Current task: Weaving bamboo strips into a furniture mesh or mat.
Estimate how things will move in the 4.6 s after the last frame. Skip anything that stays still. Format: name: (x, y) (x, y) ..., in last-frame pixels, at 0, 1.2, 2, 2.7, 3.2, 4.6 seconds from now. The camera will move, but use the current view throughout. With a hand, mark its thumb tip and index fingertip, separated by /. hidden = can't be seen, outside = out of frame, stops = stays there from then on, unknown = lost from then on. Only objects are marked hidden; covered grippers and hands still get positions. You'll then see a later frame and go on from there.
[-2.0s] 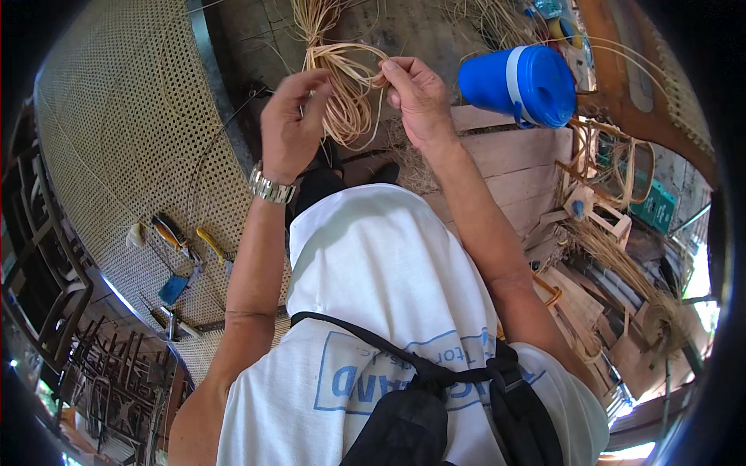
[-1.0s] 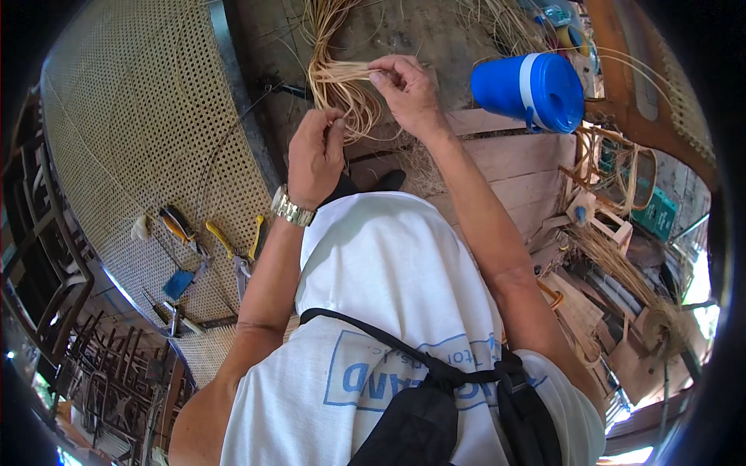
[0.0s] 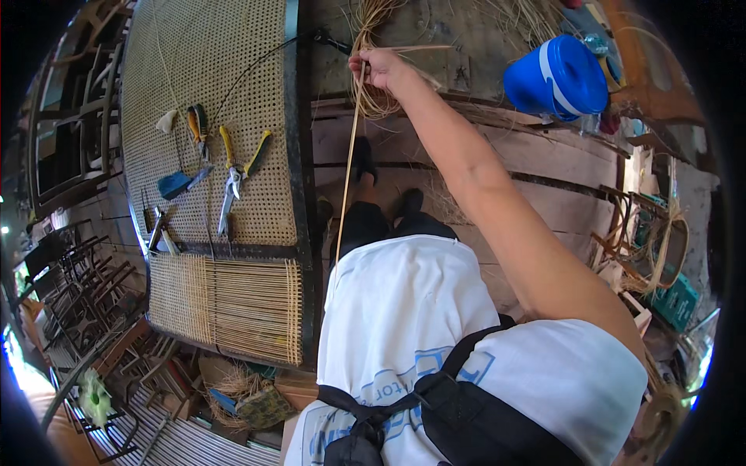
single long bamboo strip: (349, 169) (397, 159) (406, 186) (411, 180) (428, 181) (402, 168)
left hand: (307, 341)/(307, 343) (222, 157)/(221, 165) (180, 209)/(179, 217) (157, 169)/(153, 177) (418, 177)/(420, 188) (250, 128)/(258, 128)
right hand: (358, 49)/(351, 54) (550, 202)/(551, 209) (553, 189)/(559, 191) (558, 219)/(557, 218) (447, 197)/(445, 197) (508, 211)/(515, 225)

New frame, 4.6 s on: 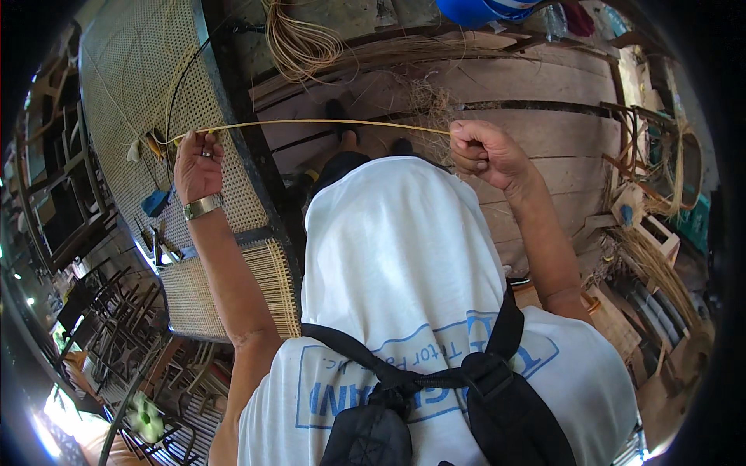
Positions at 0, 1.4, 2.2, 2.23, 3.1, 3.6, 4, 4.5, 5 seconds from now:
single long bamboo strip: (321, 121) (322, 134) (351, 96) (355, 93) (295, 158) (239, 182) (182, 178) (212, 178) (255, 165)
small blue sanding pad: (155, 203) (155, 203) (155, 203) (155, 203) (155, 203) (155, 203) (157, 197) (210, 203) (191, 200)
left hand: (186, 136)/(194, 133) (304, 137)/(300, 138) (296, 67)/(304, 63) (292, 63)/(298, 59) (162, 184)/(165, 172) (78, 279)/(71, 273) (173, 191)/(153, 186) (218, 188)/(236, 174) (203, 204)/(219, 176)
right hand: (459, 131)/(473, 145) (329, 154)/(321, 136) (383, 107)/(378, 114) (406, 110)/(402, 117) (419, 148)/(423, 148) (374, 131)/(379, 133) (226, 169)/(233, 171) (227, 173)/(233, 173) (274, 153)/(280, 145)

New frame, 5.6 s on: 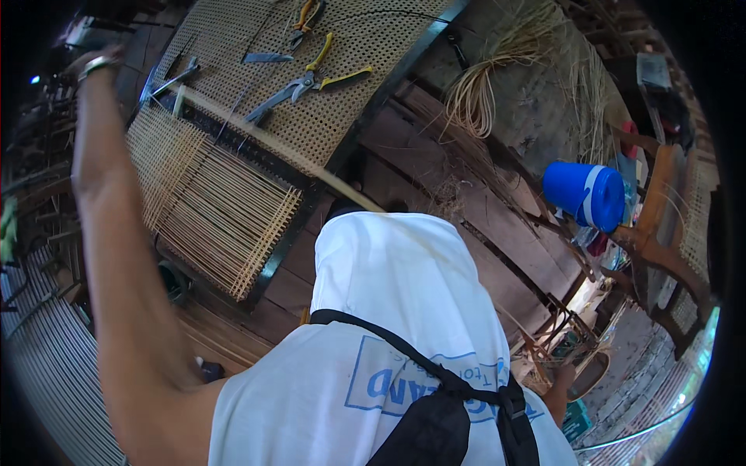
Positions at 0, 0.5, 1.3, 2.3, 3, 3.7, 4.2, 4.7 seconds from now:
single long bamboo strip: (309, 167) (354, 136) (424, 95) (408, 164) (489, 200) (486, 40) (481, 135) (448, 148)
small blue sanding pad: (208, 107) (144, 124) (400, 111) (191, 83) (232, 61) stops
left hand: (96, 156)/(113, 150) (139, 108)/(150, 100) (407, 114)/(407, 113) (190, 64)/(189, 70) (454, 172)/(449, 176) outside (495, 99)/(491, 99) (427, 78)/(428, 82)
right hand: (569, 397)/(577, 400) (512, 274)/(510, 274) (404, 150)/(409, 153) (562, 318)/(567, 325) (521, 236)/(521, 237) (571, 112)/(575, 102) (493, 111)/(486, 106) (472, 214)/(468, 216)

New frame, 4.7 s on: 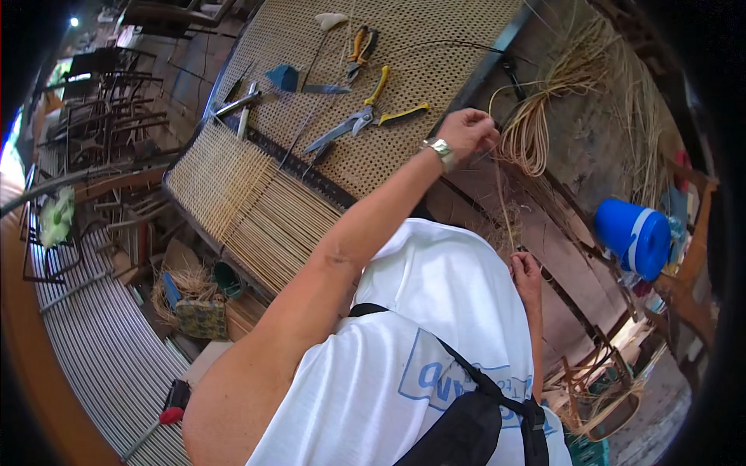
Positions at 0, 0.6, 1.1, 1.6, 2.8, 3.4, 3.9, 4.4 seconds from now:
single long bamboo strip: (501, 192) (517, 221) (507, 211) (544, 215) (560, 204) (594, 140) (600, 149) (579, 175)
small metal knife: (325, 89) (325, 89) (335, 88) (319, 69) (583, 161) (592, 163) (599, 164) (596, 142)
left hand: (489, 122)/(488, 125) (257, 136)/(257, 139) (325, 95)/(326, 86) (320, 83)/(320, 82) (577, 174)/(569, 178) unknown
right hand: (516, 255)/(512, 255) (528, 249)/(526, 252) (529, 258)/(526, 258) (554, 268)/(549, 265) (540, 259)/(547, 253) (559, 209)/(554, 209) (585, 188)/(580, 190) (573, 198)/(574, 200)

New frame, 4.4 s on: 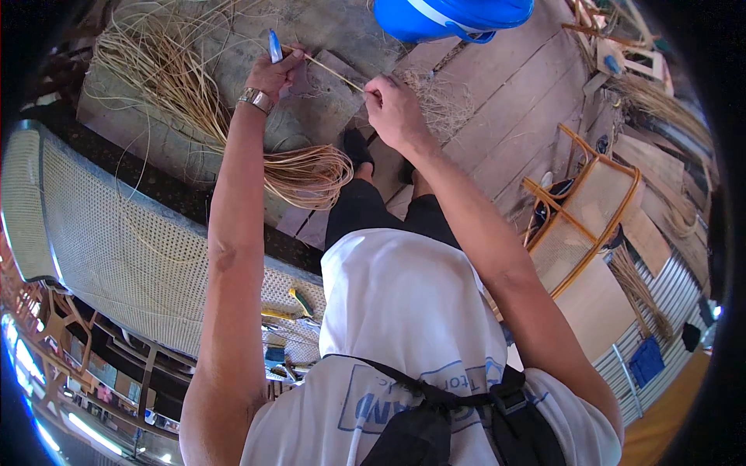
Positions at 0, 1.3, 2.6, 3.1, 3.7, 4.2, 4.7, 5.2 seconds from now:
single long bamboo strip: (332, 72) (315, 62) (323, 63) (377, 104) (376, 102) (360, 83) (379, 102) (381, 101)
small metal knife: (275, 49) (331, 81) stops
left hand: (303, 52)/(305, 51) (318, 89)/(317, 89) (327, 85)/(320, 84) stops
right hand: (368, 92)/(370, 88) (359, 93)/(372, 100) (357, 93)/(368, 102) (418, 147)/(423, 149) (417, 131)/(422, 137) (374, 97)/(380, 106) (407, 139)/(413, 128) (415, 128)/(419, 130)

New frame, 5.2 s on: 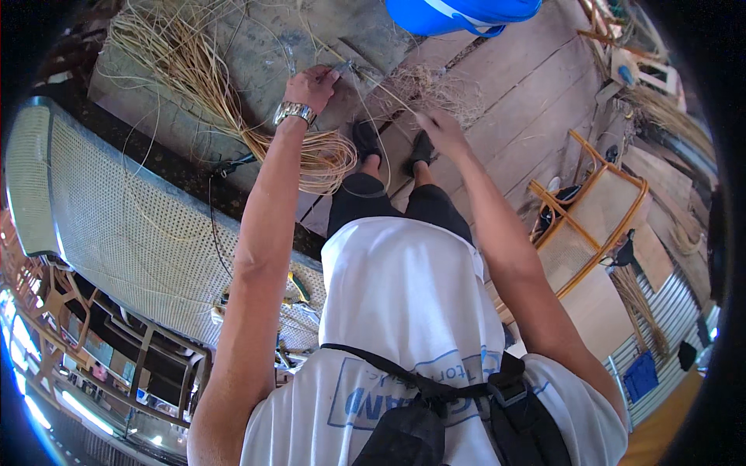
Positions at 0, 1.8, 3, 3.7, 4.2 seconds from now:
single long bamboo strip: (387, 91) (476, 193) (439, 131) (413, 127) (412, 132)
small metal knife: (340, 69) (305, 89) (273, 44) (199, 59) (194, 56)
left hand: (335, 73)/(331, 75) (341, 82)/(336, 87) (309, 43)/(305, 47) (226, 52)/(228, 55) (206, 45)/(213, 46)
right hand: (419, 119)/(424, 121) (506, 208)/(502, 204) (524, 217)/(520, 214) (543, 224)/(542, 224) (528, 235)/(529, 236)

